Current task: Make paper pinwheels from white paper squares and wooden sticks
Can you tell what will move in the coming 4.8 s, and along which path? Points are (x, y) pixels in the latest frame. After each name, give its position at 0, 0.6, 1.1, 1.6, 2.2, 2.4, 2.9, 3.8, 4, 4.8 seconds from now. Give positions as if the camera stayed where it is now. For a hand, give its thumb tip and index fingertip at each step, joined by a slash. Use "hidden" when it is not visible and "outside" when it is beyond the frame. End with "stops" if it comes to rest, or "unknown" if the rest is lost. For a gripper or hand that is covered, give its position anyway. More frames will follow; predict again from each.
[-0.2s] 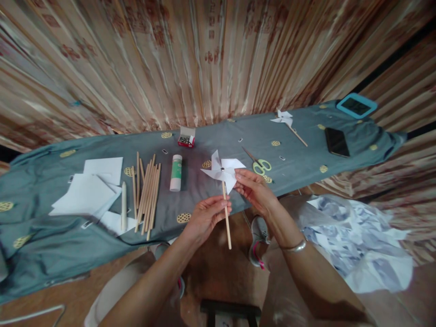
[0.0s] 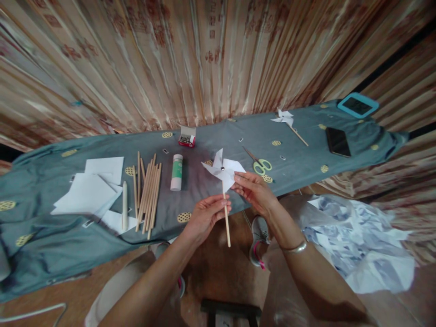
white paper pinwheel on a wooden stick: (223, 175) (221, 171) (214, 166) (212, 166) (225, 172) (226, 172) (222, 169) stops
left hand: (230, 200)/(227, 198) (226, 197)/(222, 194) (221, 190)/(216, 187) (220, 190)/(216, 187) (227, 198)/(222, 195) (227, 198)/(222, 195) (226, 194)/(220, 191) stops
right hand: (233, 179)/(232, 175) (240, 166)/(241, 167) (229, 172)/(231, 175) (222, 177)/(224, 181) (243, 158)/(240, 157) (241, 162)/(241, 163) (237, 166)/(238, 170) (229, 173)/(231, 179) (228, 174)/(230, 180) (224, 178)/(226, 186)

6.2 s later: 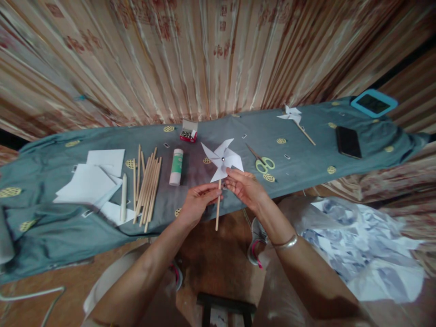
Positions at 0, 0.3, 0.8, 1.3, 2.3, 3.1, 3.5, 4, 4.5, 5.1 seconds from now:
right hand: (224, 170)/(228, 172) (231, 162)/(232, 168) (239, 155)/(241, 162) (236, 159)/(237, 165) (235, 164)/(233, 173) (241, 158)/(240, 165) (240, 160)/(238, 165) (234, 163)/(233, 169) stops

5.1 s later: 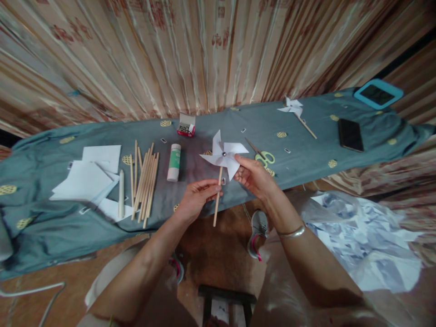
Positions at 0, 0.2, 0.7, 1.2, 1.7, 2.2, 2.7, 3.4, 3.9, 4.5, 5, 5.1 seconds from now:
right hand: (234, 156)/(232, 163) (233, 156)/(234, 164) (231, 158)/(234, 165) (233, 157)/(236, 157) (230, 159)/(232, 153) (231, 157)/(230, 151) (241, 151)/(241, 156) (237, 155)/(239, 157) (240, 151)/(236, 157) (235, 155)/(235, 145) stops

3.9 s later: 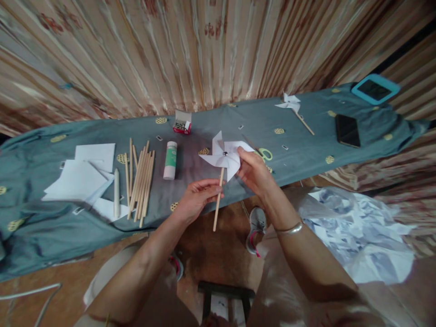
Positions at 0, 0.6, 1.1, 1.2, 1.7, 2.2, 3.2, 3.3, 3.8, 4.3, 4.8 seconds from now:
white paper pinwheel on a wooden stick: (225, 161) (226, 161) (225, 161) (225, 160) (227, 160) (227, 160) (219, 155) (219, 154) (215, 149) stops
left hand: (225, 188)/(222, 184) (226, 189)/(223, 185) (227, 189)/(224, 184) (227, 188)/(224, 184) (226, 189)/(224, 185) (227, 189)/(224, 185) (225, 181)/(221, 178) (224, 180)/(220, 177) (221, 175)/(217, 173) (219, 171)/(216, 170) (219, 171)/(215, 170)
right hand: (236, 148)/(233, 154) (232, 152)/(231, 142) (230, 155)/(231, 143) (230, 155)/(231, 144) (231, 157)/(230, 143) (231, 158)/(230, 141) (223, 160)/(224, 150) (228, 153)/(226, 149) (230, 149)/(229, 155) (223, 155)/(223, 162) (216, 159)/(216, 166)

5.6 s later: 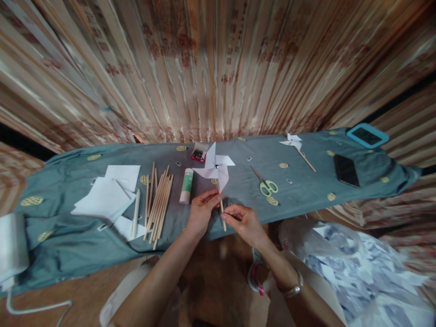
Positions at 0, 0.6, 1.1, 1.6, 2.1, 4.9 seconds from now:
white paper pinwheel on a wooden stick: (217, 174) (286, 140) (287, 142) (289, 142) (287, 143) (286, 145)
left hand: (225, 196)/(221, 193) (235, 205)/(229, 213) (232, 203)/(230, 214) (232, 203)/(231, 213) (233, 211)/(231, 221) (88, 206)/(96, 212)
right hand: (221, 216)/(222, 220) (285, 179)/(284, 181) unknown

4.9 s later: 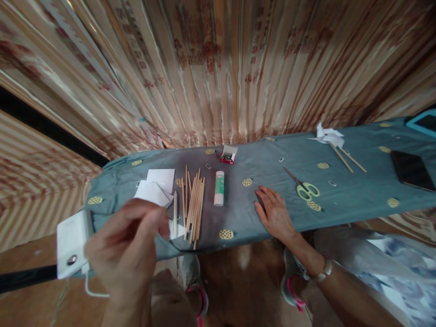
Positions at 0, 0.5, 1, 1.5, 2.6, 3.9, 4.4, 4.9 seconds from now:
white paper square: (151, 193) (151, 193) (151, 193) (149, 193) (150, 194) (155, 193) (155, 192) (179, 188)
left hand: (156, 206)/(160, 211) (167, 204)/(162, 196) (164, 204)/(161, 199) (155, 201)/(157, 201) (157, 197)/(154, 208) (163, 202)/(163, 201) (162, 198)/(161, 201) (168, 189)/(169, 192)

